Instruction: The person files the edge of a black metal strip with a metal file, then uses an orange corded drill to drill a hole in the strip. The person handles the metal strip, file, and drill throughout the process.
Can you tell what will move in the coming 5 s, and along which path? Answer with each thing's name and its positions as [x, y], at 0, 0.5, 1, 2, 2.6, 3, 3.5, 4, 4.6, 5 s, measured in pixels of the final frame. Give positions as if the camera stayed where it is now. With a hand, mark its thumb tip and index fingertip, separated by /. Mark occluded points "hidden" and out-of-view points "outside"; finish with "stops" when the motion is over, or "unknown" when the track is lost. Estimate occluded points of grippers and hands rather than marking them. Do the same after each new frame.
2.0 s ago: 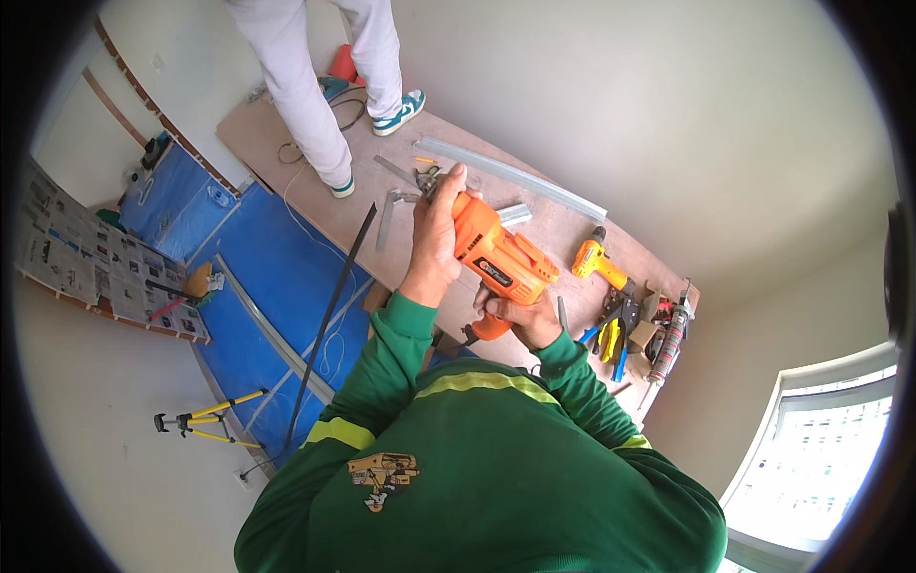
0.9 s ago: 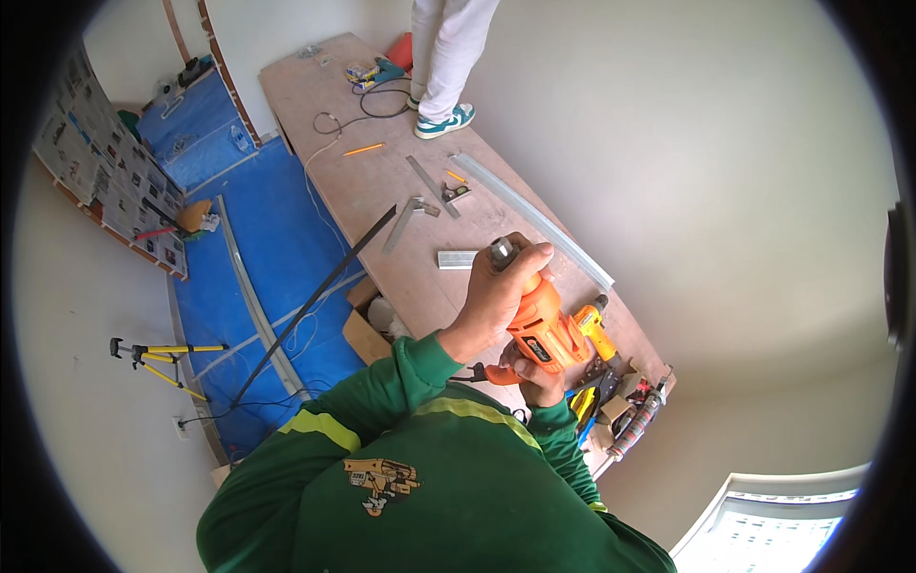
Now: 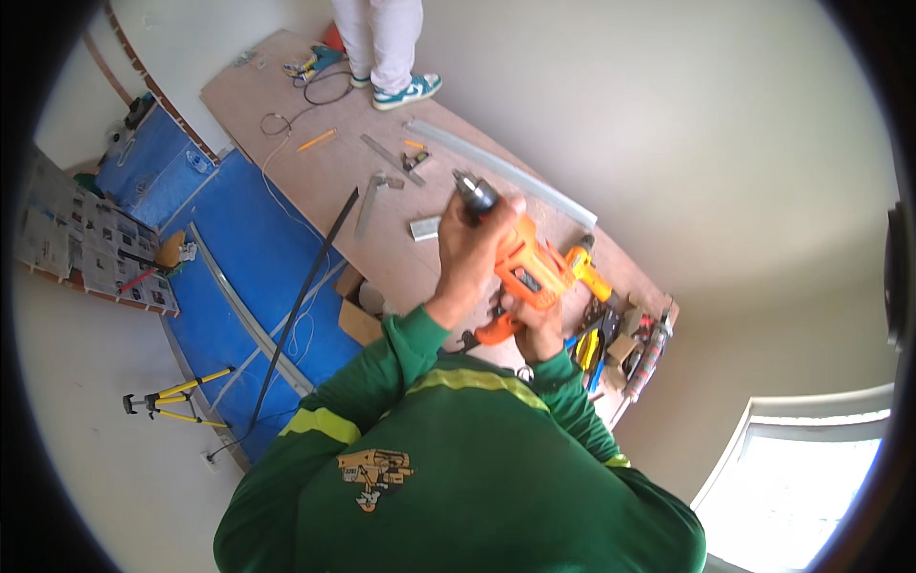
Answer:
orange corded drill: [527, 264] [530, 267] [532, 279] [537, 281] [532, 276] [532, 279] [532, 281] [534, 281] [521, 276] [523, 275]
thin drill bit: hidden hidden hidden [446, 185] [439, 186] [449, 191] [451, 188] [466, 191] [461, 184] [458, 181]
left hand: [516, 202]/[501, 199] [512, 198]/[494, 202] [516, 205]/[507, 212] [433, 182]/[454, 172] [420, 171]/[432, 149] [427, 172]/[440, 153] [429, 173]/[444, 155] [444, 171]/[461, 155] [437, 153]/[463, 171] [434, 157]/[462, 170]
right hand: [506, 304]/[511, 272] [501, 289]/[539, 257] [507, 318]/[508, 293] [519, 329]/[510, 303] [517, 327]/[508, 300] [518, 330]/[506, 300] [518, 332]/[509, 301] [518, 331]/[505, 298] [506, 324]/[501, 295] [507, 327]/[497, 297]

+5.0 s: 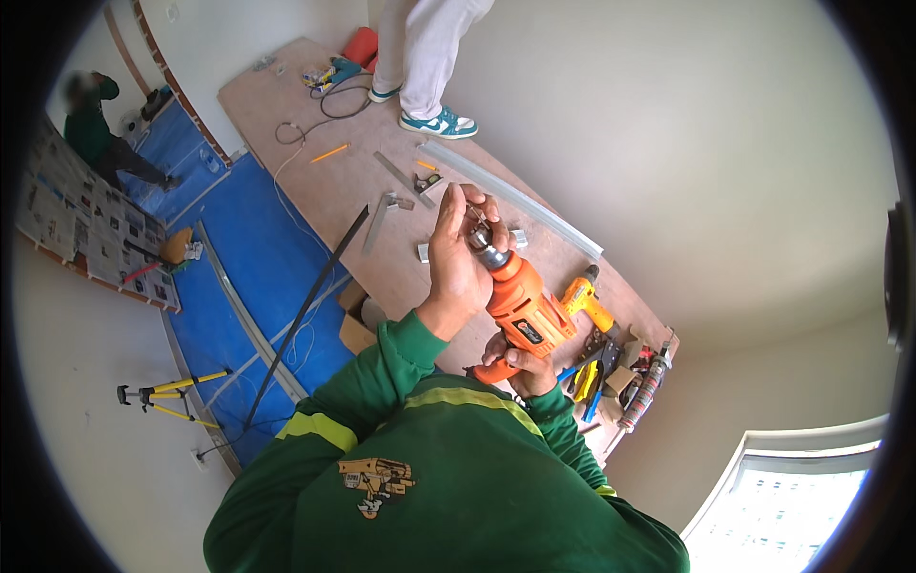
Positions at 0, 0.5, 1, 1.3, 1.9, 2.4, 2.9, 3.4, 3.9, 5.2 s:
orange corded drill: [528, 308] [529, 311] [524, 300] [525, 305] [531, 323] [525, 329] stops
left hand: [448, 186]/[476, 202] [438, 199]/[468, 214] [444, 197]/[469, 212] [457, 196]/[474, 212] [467, 198]/[489, 221] [458, 200]/[485, 227] [463, 199]/[489, 227] [465, 199]/[492, 226] [464, 197]/[490, 226] [461, 195]/[485, 221]
right hand: [508, 356]/[500, 326] [513, 358]/[502, 331] [508, 345]/[508, 320] [506, 353]/[504, 324] [503, 373]/[500, 344] [496, 371]/[497, 359] [494, 370]/[494, 361] [492, 368]/[496, 360] [492, 368]/[494, 360] [486, 371]/[490, 352]

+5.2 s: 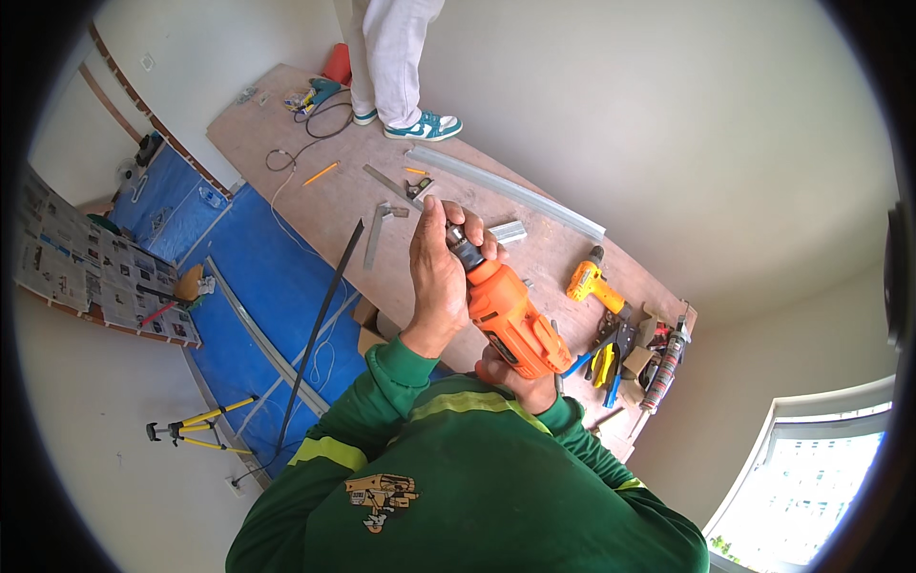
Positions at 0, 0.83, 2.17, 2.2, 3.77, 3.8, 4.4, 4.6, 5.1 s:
orange corded drill: [512, 319] [511, 319] [513, 327] [513, 326] [420, 347] [411, 345] [374, 341] [363, 354] [398, 387]
thin drill bit: hidden hidden [443, 217] [444, 217] [359, 240] [355, 236] [351, 250] [349, 256] [345, 269]
small black chuck key: hidden hidden hidden hidden [496, 364] [496, 364] [479, 351] [474, 359] [467, 341]
left hand: [427, 198]/[457, 220] [426, 196]/[458, 218] [482, 229]/[496, 242] [494, 235]/[500, 249] [385, 265]/[402, 289] [374, 263]/[391, 286] [329, 264]/[351, 283] [317, 270]/[338, 291] [372, 319]/[385, 337]
right hand: [488, 370]/[490, 350] [484, 365]/[492, 339] [488, 374]/[490, 354] [490, 374]/[490, 358] [482, 395]/[494, 337] [498, 391]/[516, 333] [470, 369]/[476, 351] [468, 369]/[465, 362] [463, 374]/[471, 370]

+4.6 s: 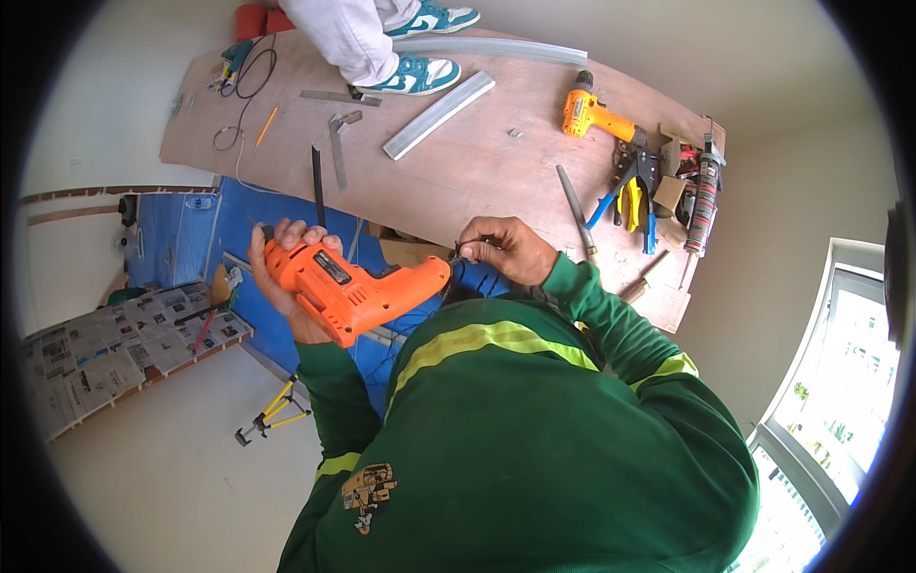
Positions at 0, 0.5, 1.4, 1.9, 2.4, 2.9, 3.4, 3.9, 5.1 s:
orange corded drill: [335, 289] [368, 316] [388, 276] [382, 274] [367, 297] [376, 282] [374, 278] [381, 283] [381, 297]
thin drill bit: [265, 204] [266, 220] [334, 157] [325, 154] [305, 182] [313, 174] [308, 178] [322, 173] [313, 183]
small black chuck key: [465, 244] [439, 230] [361, 190] [337, 194] [342, 207] [354, 171] [335, 203] [343, 209] [346, 199]
left hand: [256, 231]/[280, 241] [312, 256]/[336, 267] [308, 215]/[404, 216] [307, 210]/[403, 221] [309, 242]/[364, 212] [327, 219]/[358, 210] [317, 229]/[366, 203] [360, 244]/[376, 206] [352, 240]/[357, 217]
right hand: [464, 256]/[459, 249] [466, 261]/[476, 253] [401, 193]/[372, 184] [393, 198]/[363, 194] [353, 209]/[357, 198] [360, 176]/[364, 170] [365, 200]/[339, 196] [383, 190]/[342, 197] [351, 204]/[356, 202]

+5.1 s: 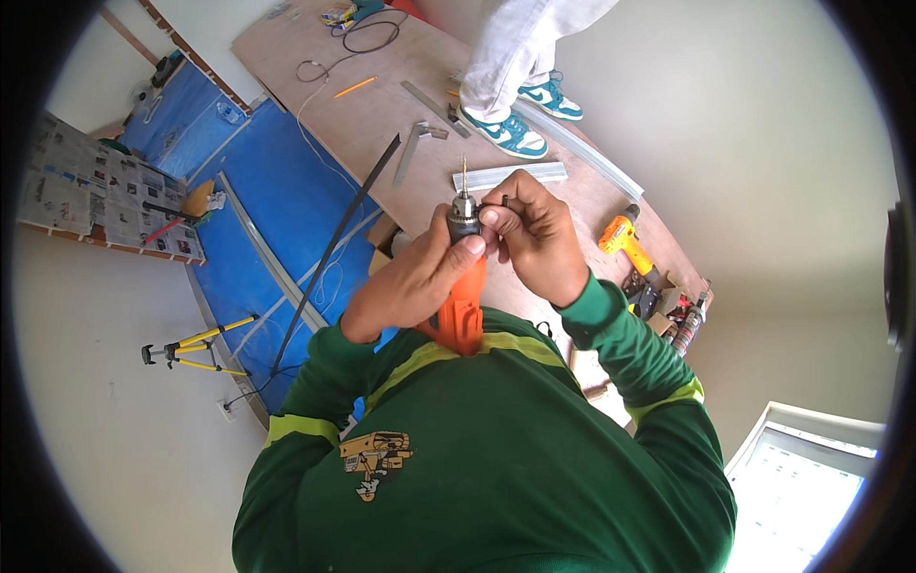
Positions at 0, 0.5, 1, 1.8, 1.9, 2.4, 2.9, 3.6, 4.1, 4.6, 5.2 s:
orange corded drill: [462, 301] [465, 301] [469, 305] [462, 307] [464, 307] [466, 303] [444, 292] [444, 311] [444, 309] [435, 298] [416, 326]
thin drill bit: [464, 173] [478, 175] [488, 177] [464, 177] [463, 177] [475, 179] [467, 177] [427, 187] [447, 185] [422, 184] [347, 206]
small black chuck key: [494, 206] [499, 213] [507, 220] [488, 210] [485, 211] [497, 213] [470, 209] [448, 218] [491, 231] [500, 223] [466, 203]
left hand: [478, 241]/[472, 224] [485, 235]/[481, 227] [487, 238]/[490, 231] [474, 230]/[462, 221] [477, 232]/[463, 220] [484, 235]/[479, 219] [442, 216]/[472, 232] [437, 231]/[437, 235] [466, 237]/[441, 227] [430, 234]/[432, 227] [315, 258]/[386, 242]
right hand: [484, 212]/[489, 213] [504, 200]/[490, 213] [523, 233]/[513, 206] [495, 208]/[501, 212] [492, 205]/[500, 212] [493, 187]/[499, 237] [488, 227]/[486, 213] [447, 201]/[445, 235] [510, 210]/[492, 246] [515, 217]/[495, 226] [462, 219]/[464, 218]

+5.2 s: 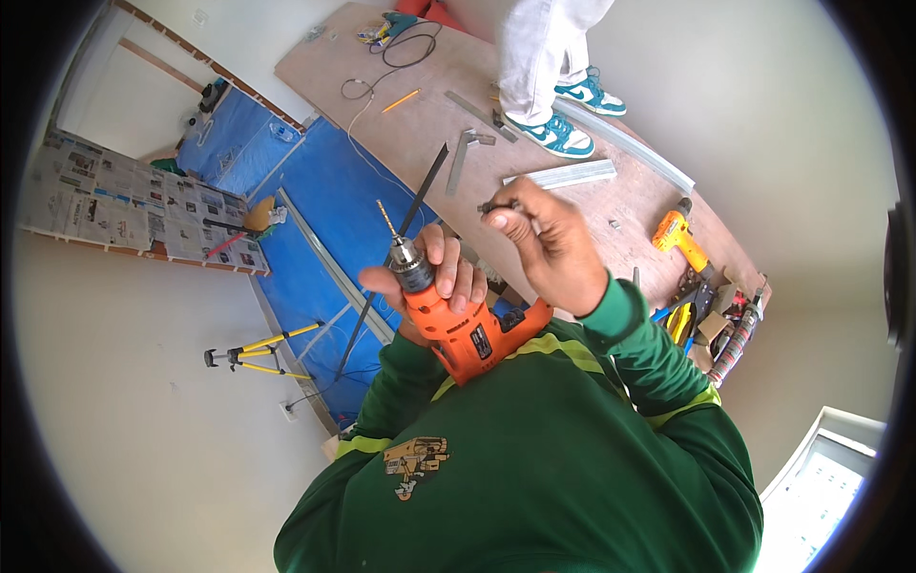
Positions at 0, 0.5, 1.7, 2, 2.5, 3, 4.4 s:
orange corded drill: [455, 327] [467, 320] [486, 300] [484, 297] [486, 292] [490, 291] [485, 298]
thin drill bit: [386, 218] [420, 223] [445, 193] [442, 190] [450, 183] [456, 183] [451, 193]
small black chuck key: [499, 208] hidden [468, 224] [462, 215] [464, 208] [468, 207] [476, 223]
left hand: [360, 265]/[424, 249] [398, 262]/[450, 265] [425, 221]/[470, 230] [426, 218]/[471, 232] [434, 207]/[474, 228] [438, 205]/[483, 223] [429, 224]/[472, 226]
right hand: [496, 223]/[500, 223] [502, 287]/[509, 288] [498, 242]/[481, 220] [490, 236]/[472, 220] [492, 235]/[483, 213] [491, 228]/[481, 208] [482, 242]/[494, 234]

